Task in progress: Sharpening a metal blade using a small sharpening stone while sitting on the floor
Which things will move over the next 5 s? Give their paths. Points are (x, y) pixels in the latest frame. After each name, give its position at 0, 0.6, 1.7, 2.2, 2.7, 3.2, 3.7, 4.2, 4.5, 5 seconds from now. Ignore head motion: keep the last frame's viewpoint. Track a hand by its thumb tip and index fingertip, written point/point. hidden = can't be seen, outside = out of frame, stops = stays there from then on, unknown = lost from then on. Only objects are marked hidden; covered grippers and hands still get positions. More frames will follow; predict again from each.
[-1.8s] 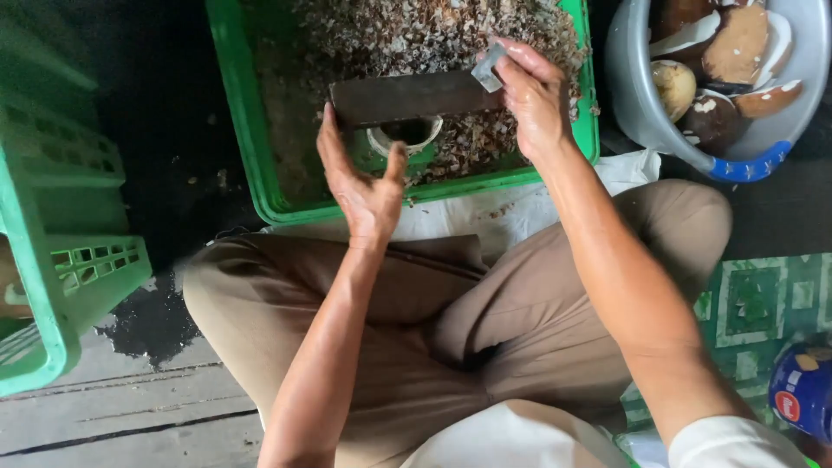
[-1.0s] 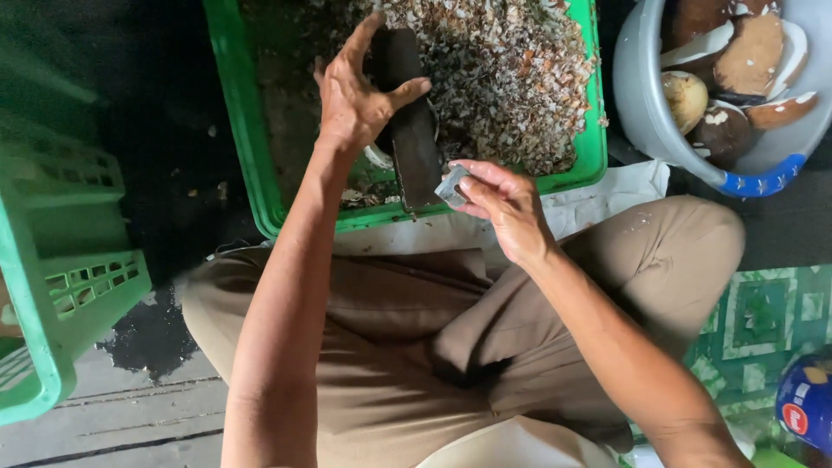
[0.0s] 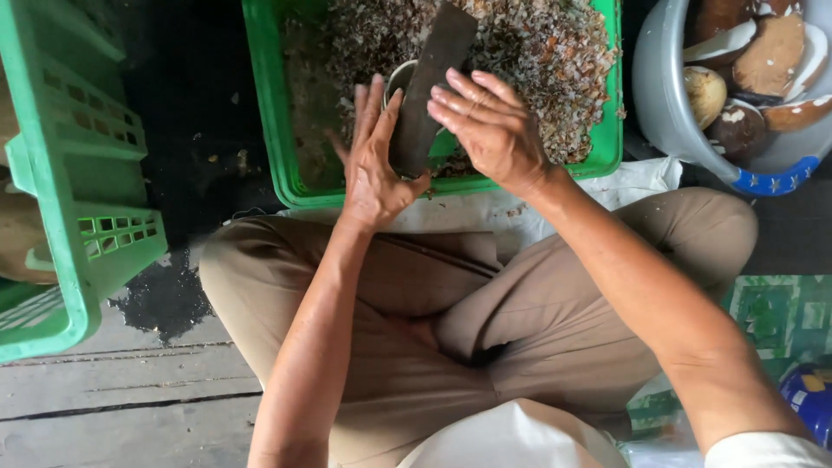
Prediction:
small flat metal blade: hidden hidden hidden hidden hidden hidden hidden (755, 62) (742, 97) hidden
left hand: (427, 175)/(398, 89) (414, 168)/(396, 84) (413, 164)/(399, 88) (415, 161)/(398, 85) (412, 163)/(399, 89) (413, 166)/(400, 89) (414, 162)/(400, 85) (412, 167)/(407, 85) (419, 159)/(415, 83) (424, 157)/(413, 79)
right hand: (443, 119)/(430, 106) (431, 125)/(414, 121) (453, 103)/(435, 87) (466, 73)/(453, 58) (447, 95)/(432, 88) (434, 140)/(417, 140) (442, 140)/(416, 131) (779, 54)/(776, 41) (755, 86)/(756, 75) (733, 63)/(733, 61)

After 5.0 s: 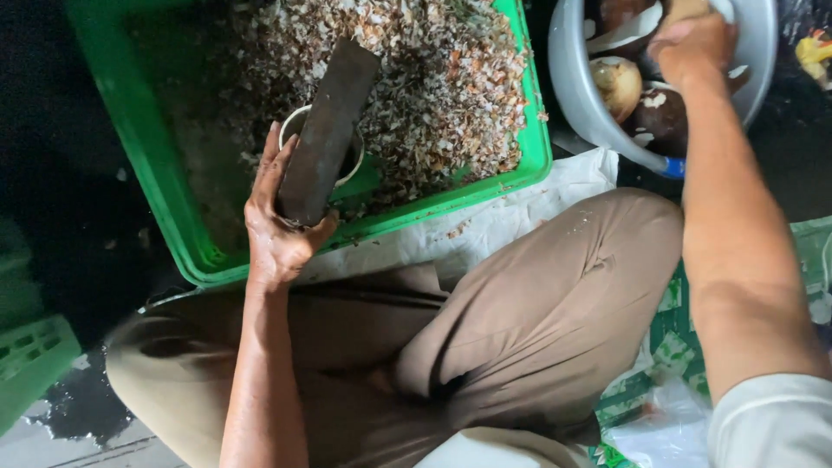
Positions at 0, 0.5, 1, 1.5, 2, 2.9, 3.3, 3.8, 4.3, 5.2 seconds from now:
dark rectangular sharpening stone: (328, 133) (329, 134) (327, 135) (327, 134) (325, 133) (328, 130) (327, 136) (331, 133) (326, 133) (334, 115)
small flat metal blade: hidden hidden hidden hidden hidden hidden hidden hidden (390, 54) (331, 168)
left hand: (331, 215)/(296, 139) (339, 213)/(295, 140) (326, 216)/(294, 143) (324, 217)/(292, 140) (320, 215)/(289, 140) (326, 215)/(288, 139) (324, 217)/(292, 144) (325, 215)/(292, 142) (340, 207)/(277, 134) (366, 175)/(315, 130)
right hand: (650, 43)/(650, 40) (630, 60)/(640, 55) (372, 149)/(354, 141) (355, 161)/(330, 160) (349, 164)/(320, 168) (339, 181)/(312, 182) (339, 150)/(331, 133) (341, 186)/(319, 183) (401, 63)/(389, 32) (338, 196)/(340, 159)

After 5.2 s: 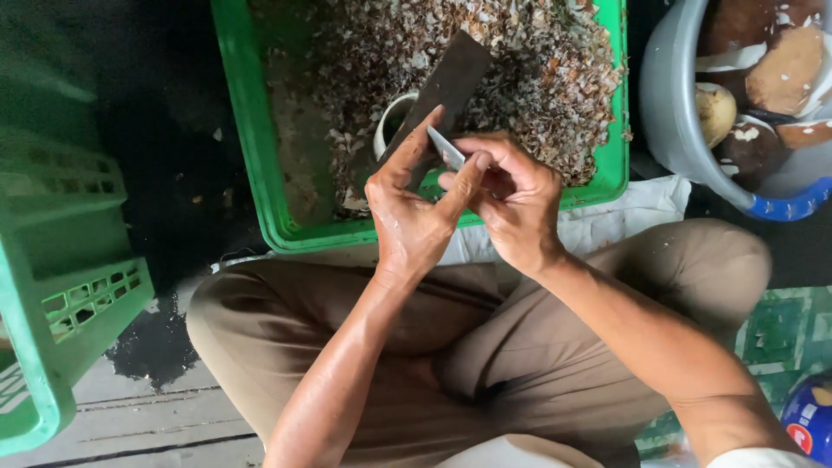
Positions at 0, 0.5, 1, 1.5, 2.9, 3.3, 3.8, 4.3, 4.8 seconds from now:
dark rectangular sharpening stone: (435, 107) (435, 107) (435, 107) (435, 107) (435, 107) (435, 107) (435, 107) (427, 122) (421, 119)
small flat metal blade: (446, 149) (459, 175) (465, 180) (469, 185) (467, 155) (505, 158) (480, 172) (454, 112) hidden
left hand: (486, 160)/(442, 109) (483, 203)/(459, 129) (487, 205)/(468, 135) (486, 208)/(473, 142) (466, 168)/(473, 143) (505, 161)/(516, 159) (445, 173)/(461, 178) (433, 204)/(374, 144) (421, 190)/(383, 143)
right hand: (440, 179)/(453, 142) (473, 158)/(433, 150) (473, 159)/(444, 159) (478, 152)/(446, 145) (470, 179)/(456, 158) (508, 175)/(491, 157) (494, 173)/(474, 155) (468, 126)/(454, 108) (466, 137)/(436, 111)

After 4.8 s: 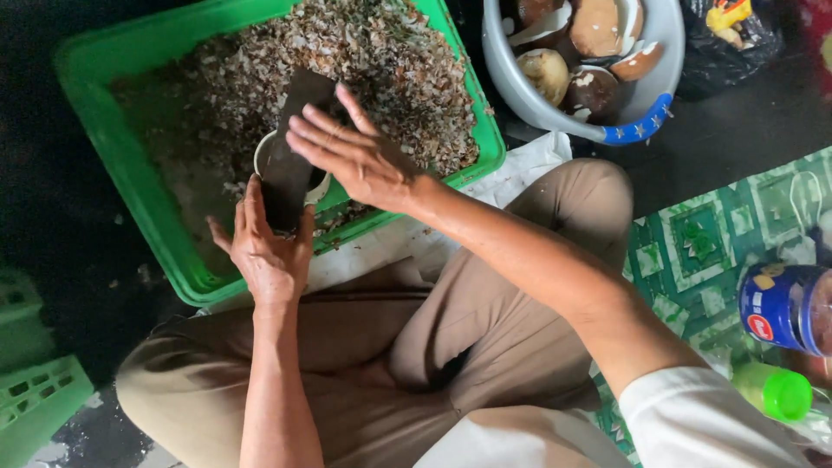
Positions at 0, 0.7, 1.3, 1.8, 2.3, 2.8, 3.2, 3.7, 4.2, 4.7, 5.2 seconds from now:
dark rectangular sharpening stone: (294, 151) (294, 153) (303, 137) (308, 126) stops
small flat metal blade: hidden hidden hidden hidden (795, 19) (800, 23) (696, 25) (564, 27) (473, 79) (422, 107) (441, 38)
black two-handled peeler: hidden hidden hidden hidden hidden hidden outside outside (405, 80) (372, 133) (356, 96)
left hand: (309, 210)/(256, 180) (310, 217)/(261, 182) (357, 197)/(311, 160) (544, 107)/(547, 91) (552, 104)/(553, 73) (508, 98)/(539, 78) outside outside (300, 90)/(319, 76) (354, 161)/(339, 173) (329, 125)/(331, 122)

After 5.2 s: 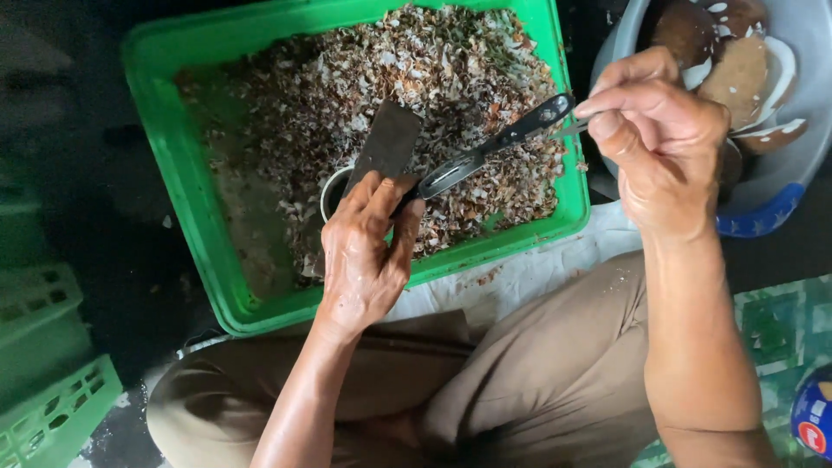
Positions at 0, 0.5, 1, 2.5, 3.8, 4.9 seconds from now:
small flat metal blade: (575, 126) (539, 154) (514, 155) (475, 194) (462, 219) (455, 216)
black two-handled peeler: (451, 173) (450, 174) (454, 178) (460, 193) (456, 213) (452, 213)
left hand: (413, 202)/(415, 196) (411, 201)/(413, 185) (416, 202)/(414, 191) (420, 207)/(434, 178) (427, 219)/(438, 197) (426, 219)/(439, 195)
right hand: (601, 119)/(590, 107) (553, 157)/(553, 130) (532, 164)/(543, 141) (497, 196)/(490, 159) (488, 206)/(481, 195) (487, 210)/(476, 207)

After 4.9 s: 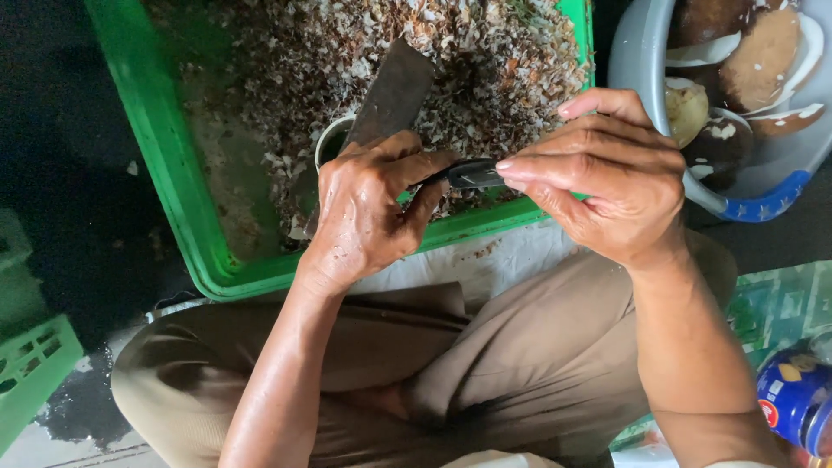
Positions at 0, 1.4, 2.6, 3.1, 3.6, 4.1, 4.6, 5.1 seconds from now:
small flat metal blade: (478, 177) (474, 172) (476, 179) (488, 182) (479, 234) (447, 309) (459, 323) (461, 331)
black two-handled peeler: (471, 174) (470, 160) (472, 183) (490, 186) (494, 232) (464, 308) (475, 321) (475, 326)
left hand: (437, 181)/(454, 155) (440, 167)/(455, 129) (463, 196)/(474, 172) (466, 201)/(478, 177) (466, 279)/(463, 239) (448, 356)/(443, 314) (455, 363)/(450, 327) (455, 367)/(451, 330)
right hand: (516, 171)/(503, 168) (505, 165)/(492, 174) (500, 167)/(489, 123) (512, 163)/(500, 117) (559, 266)/(563, 243) (501, 316)/(495, 296) (495, 316)/(496, 305) (498, 318)/(491, 307)

